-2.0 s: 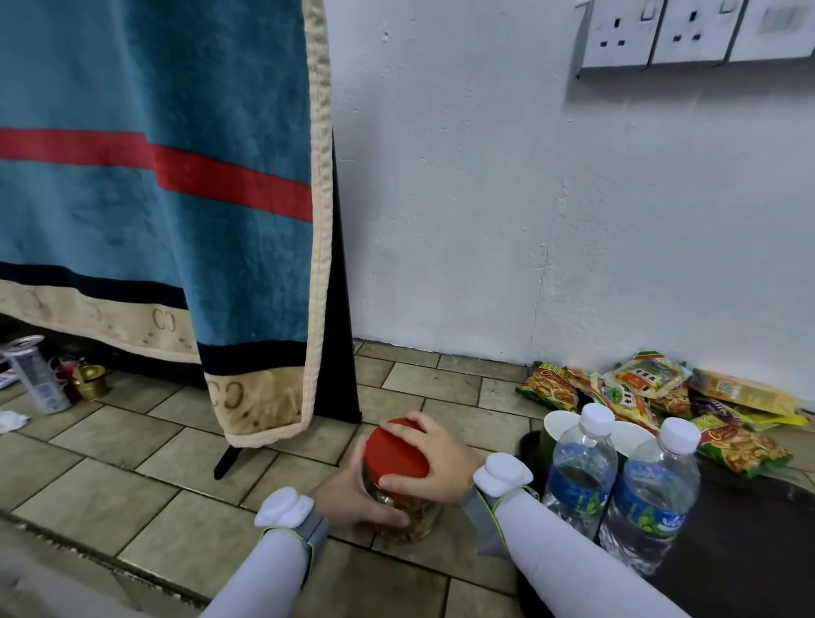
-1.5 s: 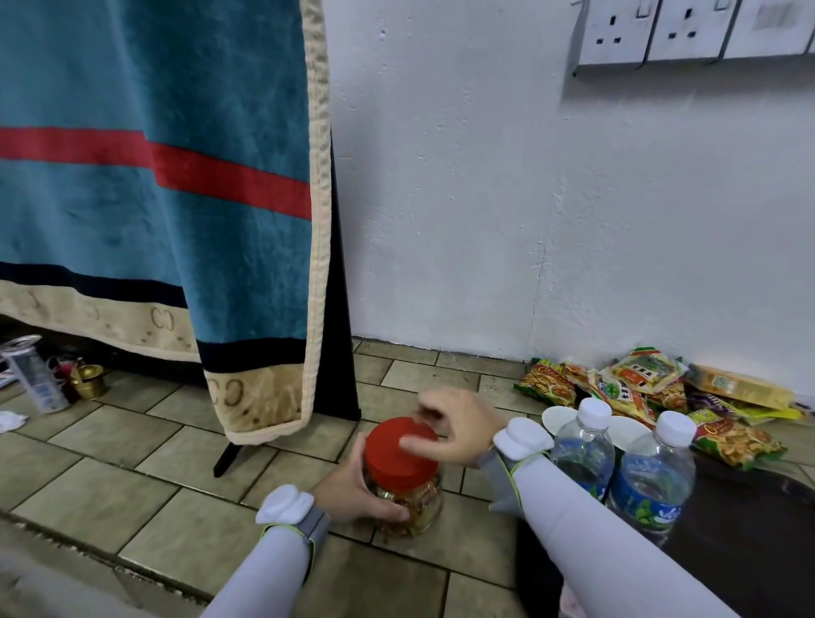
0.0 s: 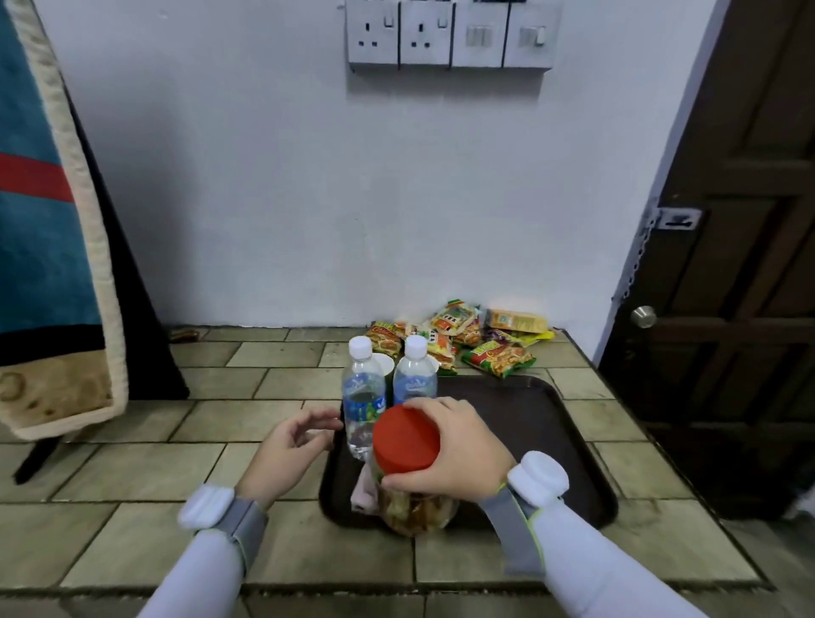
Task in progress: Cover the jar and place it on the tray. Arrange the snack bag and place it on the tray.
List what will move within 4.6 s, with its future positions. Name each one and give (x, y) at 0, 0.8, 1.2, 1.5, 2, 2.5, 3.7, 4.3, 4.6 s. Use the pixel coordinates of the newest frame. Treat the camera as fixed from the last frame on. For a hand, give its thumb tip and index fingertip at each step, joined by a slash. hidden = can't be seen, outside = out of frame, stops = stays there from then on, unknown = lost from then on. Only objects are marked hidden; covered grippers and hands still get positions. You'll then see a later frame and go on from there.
clear candy jar with red lid: (414, 482) (463, 459) (475, 467) stops
yellow and orange snack packet: (436, 347) (436, 347) (436, 347) (436, 347) (429, 341) (415, 337) (365, 319) (355, 325) (362, 323)
yellow and orange snack packets: (455, 317) (455, 317) (455, 317) (455, 317) (449, 318) (447, 323) (405, 316) (413, 337) (413, 339)
left hand: (324, 438)/(336, 419) (415, 422)/(431, 406) (422, 283)/(434, 274) (412, 294)/(412, 293) (416, 322)/(404, 335) (410, 314)/(403, 317) (360, 296)/(359, 300) (350, 300)/(350, 303) (358, 296)/(358, 300)
right hand: (383, 483)/(398, 403) (484, 409)/(489, 384) (492, 346)/(496, 343) (485, 318)/(487, 317) (464, 299)/(467, 297) (455, 301)/(463, 302) (414, 295)/(414, 304) (429, 328)/(435, 329) (430, 329)/(436, 331)

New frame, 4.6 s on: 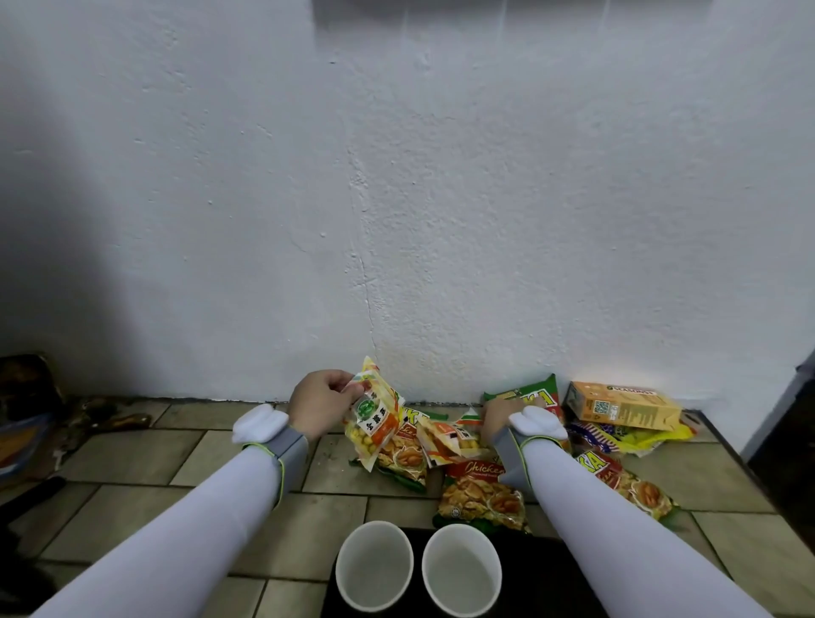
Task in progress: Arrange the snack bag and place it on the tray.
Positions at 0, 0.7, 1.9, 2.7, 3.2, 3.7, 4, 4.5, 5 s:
yellow and orange snack packet: (372, 413) (378, 404) (523, 501) outside stops
yellow and orange snack packets: (452, 438) (445, 443) (546, 584) (541, 536) stops
green BIKA chicken snack bag: (627, 484) (627, 484) (627, 484) (627, 484) (601, 505) (606, 506) (644, 495) (669, 586) (654, 556)
green BIKA chicken snack bag: (481, 493) (481, 493) (481, 493) (481, 493) (479, 479) (472, 473) (458, 437) (582, 484) (701, 606)
left hand: (361, 382)/(363, 385) (368, 370)/(367, 372) (529, 455)/(528, 451) outside/(574, 588) (502, 441)/(499, 433) (490, 445)/(485, 428) (471, 408)/(471, 393) (585, 448)/(578, 418) (695, 568)/(680, 536)
right hand: (480, 424)/(490, 423) (455, 418)/(464, 407) (553, 494)/(546, 482) (567, 452)/(562, 444) (592, 467)/(560, 456) (589, 456)/(567, 448) (625, 442)/(614, 430) (648, 525)/(636, 503) (672, 480)/(659, 463)

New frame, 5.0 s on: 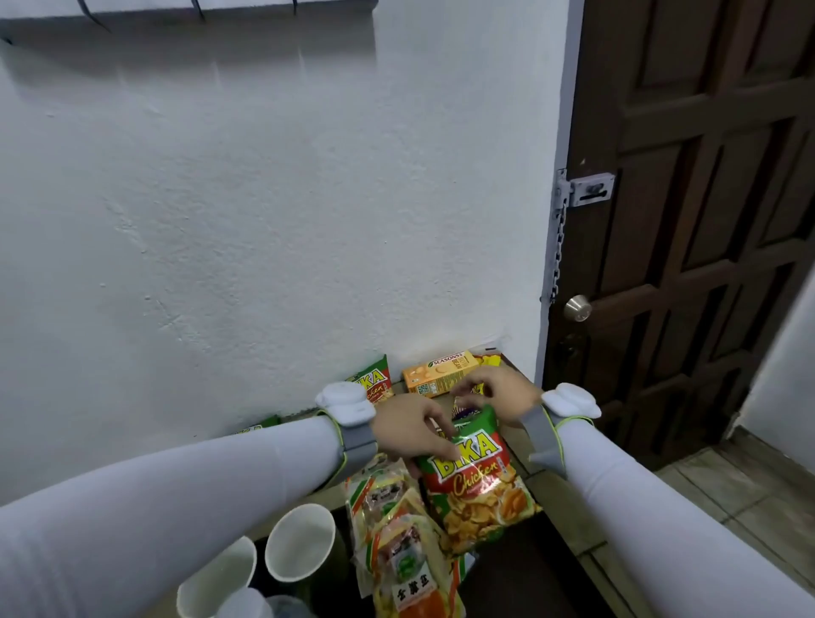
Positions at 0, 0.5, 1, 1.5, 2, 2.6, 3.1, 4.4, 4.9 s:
green BIKA chicken snack bag: (459, 464) (449, 449) stops
green BIKA chicken snack bag: (372, 381) (372, 381) (367, 397) (367, 403) (402, 375) (521, 581) (534, 544) stops
green BIKA chicken snack bag: (261, 424) (261, 424) (233, 455) (242, 455) (259, 418) (459, 503) outside hidden hidden
left hand: (464, 456)/(457, 439) (435, 444)/(424, 430) (226, 437)/(229, 430) (253, 432)/(251, 421) (265, 378)/(259, 362) (406, 412)/(386, 385) (620, 590)/(590, 543) (442, 383)/(430, 365) (445, 380)/(437, 358)
right hand: (459, 404)/(451, 395) (435, 383)/(433, 381) (360, 369)/(353, 359) (361, 372)/(360, 372) (405, 342)/(406, 340) (498, 535)/(494, 512) (551, 498)/(542, 486) (474, 389)/(490, 377) (475, 393)/(480, 378)

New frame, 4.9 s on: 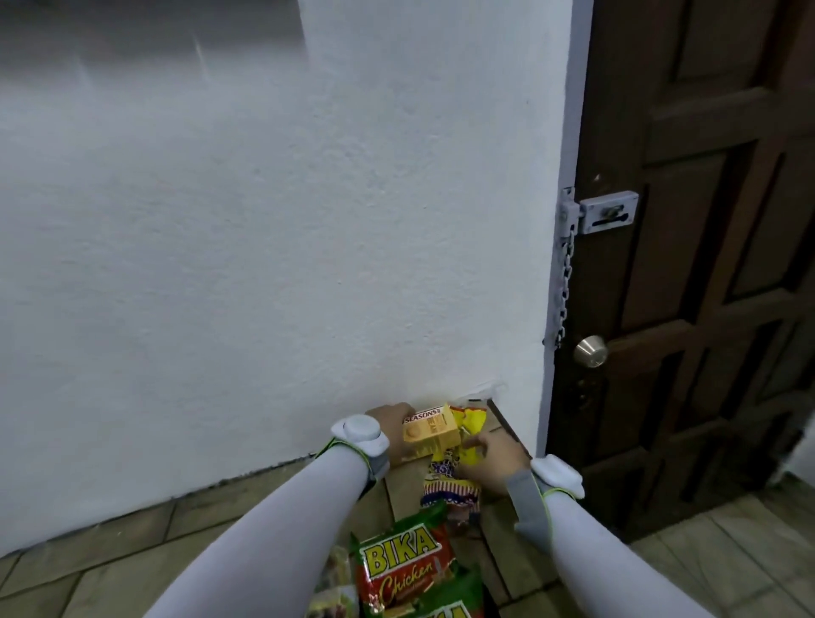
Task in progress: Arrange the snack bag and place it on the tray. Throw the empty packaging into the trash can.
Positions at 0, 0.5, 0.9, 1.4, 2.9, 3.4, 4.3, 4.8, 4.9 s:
orange drink carton: (427, 432) (453, 411) (707, 505) outside outside hidden hidden hidden hidden
yellow and purple empty wrapper: (455, 469) (487, 444) outside hidden outside outside hidden hidden hidden
left hand: (417, 447)/(413, 414) (462, 430)/(433, 390) (795, 590)/(696, 498) unknown
right hand: (452, 467)/(463, 442) (497, 457)/(509, 402) outside unknown

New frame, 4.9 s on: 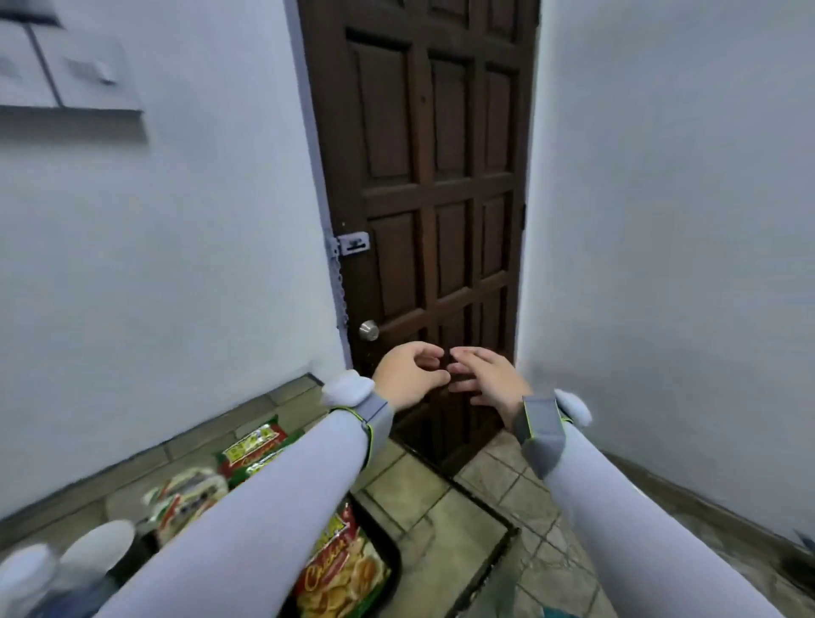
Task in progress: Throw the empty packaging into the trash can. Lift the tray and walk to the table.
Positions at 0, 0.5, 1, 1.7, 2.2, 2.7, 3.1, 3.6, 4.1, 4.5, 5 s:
dark serving tray: (363, 548) (363, 548) (363, 548) outside outside outside hidden hidden hidden hidden hidden
yellow and orange snack packet: (199, 532) (199, 532) (199, 532) (199, 532) (159, 557) outside hidden hidden hidden hidden hidden
yellow and orange snack packets: (185, 497) (185, 497) (185, 497) (185, 497) (138, 522) outside hidden hidden hidden hidden hidden
green BIKA chicken snack bag: (253, 447) (253, 447) (253, 447) (253, 447) (194, 472) outside hidden hidden hidden hidden hidden
green BIKA chicken snack bag: (267, 463) (267, 463) (267, 463) (267, 463) (214, 496) outside hidden hidden hidden hidden hidden
green BIKA chicken snack bag: (289, 518) (289, 518) (289, 518) (289, 518) (237, 530) outside hidden hidden hidden hidden hidden
green BIKA chicken snack bag: (337, 564) (337, 564) (337, 564) (337, 564) (305, 567) outside hidden hidden hidden hidden hidden
left hand: (449, 379)/(442, 357) (103, 434)/(92, 404) outside outside outside unknown
right hand: (456, 349)/(447, 351) (298, 415)/(292, 414) (319, 435)/(317, 447) (347, 488)/(347, 485) (315, 503)/(310, 497) outside/(116, 611) outside unknown

